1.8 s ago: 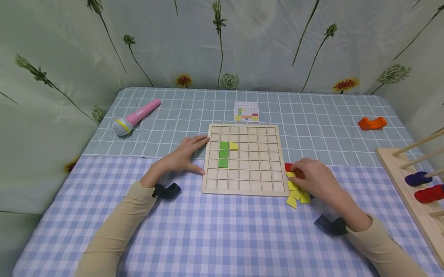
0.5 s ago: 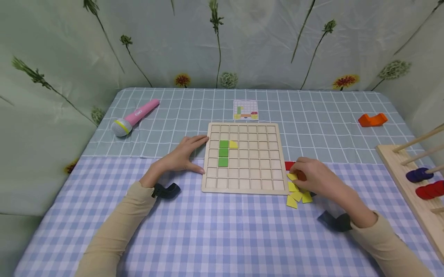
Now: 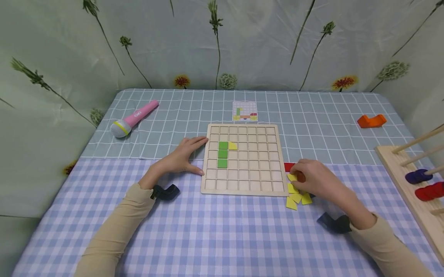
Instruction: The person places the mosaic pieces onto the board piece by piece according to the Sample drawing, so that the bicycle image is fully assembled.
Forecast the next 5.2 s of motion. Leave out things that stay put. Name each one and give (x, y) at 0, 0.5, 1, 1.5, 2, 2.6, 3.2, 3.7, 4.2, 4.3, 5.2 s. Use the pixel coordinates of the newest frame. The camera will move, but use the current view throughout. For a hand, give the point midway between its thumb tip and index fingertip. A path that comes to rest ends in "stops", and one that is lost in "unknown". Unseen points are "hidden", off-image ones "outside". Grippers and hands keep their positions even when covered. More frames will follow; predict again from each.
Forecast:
yellow quarter-circle mosaic piece: (292, 178) (291, 174) (277, 174) (259, 172) (246, 174) (222, 180) (215, 181) stops
right hand: (291, 180) (290, 177) (276, 176) (256, 176) (243, 175) (219, 182) (212, 182) (213, 182) (216, 181) (219, 181) (259, 179)

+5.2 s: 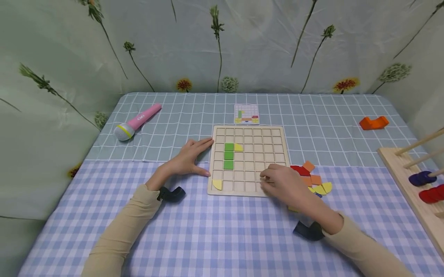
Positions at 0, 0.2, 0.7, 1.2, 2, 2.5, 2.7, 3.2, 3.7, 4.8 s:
yellow quarter-circle mosaic piece: (327, 187) (327, 187) hidden hidden (326, 185) (326, 184) (325, 184) (325, 181) (309, 177) (258, 173)
right hand: (261, 181) (272, 180) (296, 180) (314, 181) (326, 190) (325, 189) (324, 188) (324, 185) (308, 181) (254, 174)

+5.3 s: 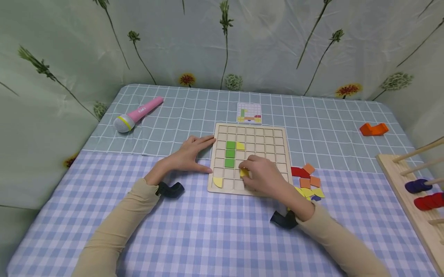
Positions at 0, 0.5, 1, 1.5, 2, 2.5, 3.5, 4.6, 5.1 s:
yellow quarter-circle mosaic piece: (243, 173) (232, 173) stops
right hand: (240, 174) (228, 174) (226, 173) (229, 174) (248, 176) (274, 180) (296, 191) (296, 195) (297, 195)

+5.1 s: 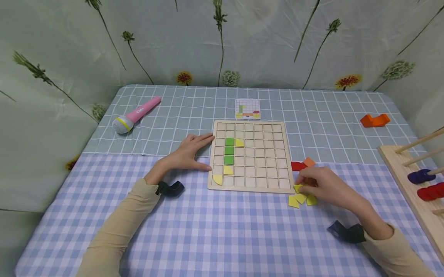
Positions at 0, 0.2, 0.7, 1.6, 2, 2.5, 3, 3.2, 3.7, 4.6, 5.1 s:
yellow quarter-circle mosaic piece: (298, 188) (298, 185) (283, 173) (244, 165) (227, 165) (218, 166) stops
right hand: (297, 190) (297, 187) (281, 174) (242, 165) (224, 166) (215, 166) (212, 168) (212, 169) (212, 169) (243, 173) (271, 188)

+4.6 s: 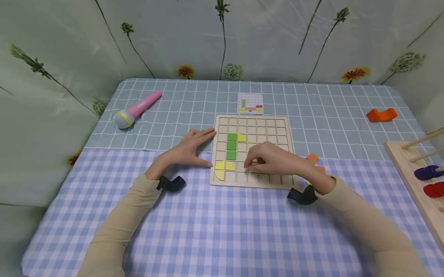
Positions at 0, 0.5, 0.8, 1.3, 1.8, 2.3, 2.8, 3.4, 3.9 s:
yellow quarter-circle mosaic piece: (296, 201) (296, 201) (296, 201) (297, 200) (298, 201) (296, 202) (292, 202) (276, 187) (260, 181)
right hand: (246, 170) (273, 185) (283, 193) (295, 205) (294, 206) (293, 205) (288, 205) (275, 190) (258, 184)

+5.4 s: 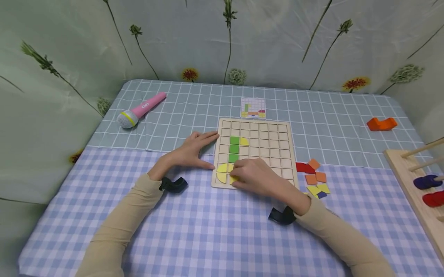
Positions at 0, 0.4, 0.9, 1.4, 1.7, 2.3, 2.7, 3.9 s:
right hand: (230, 182) (227, 180) (227, 179) (234, 173) (232, 175) (241, 172) (263, 168) (315, 164)

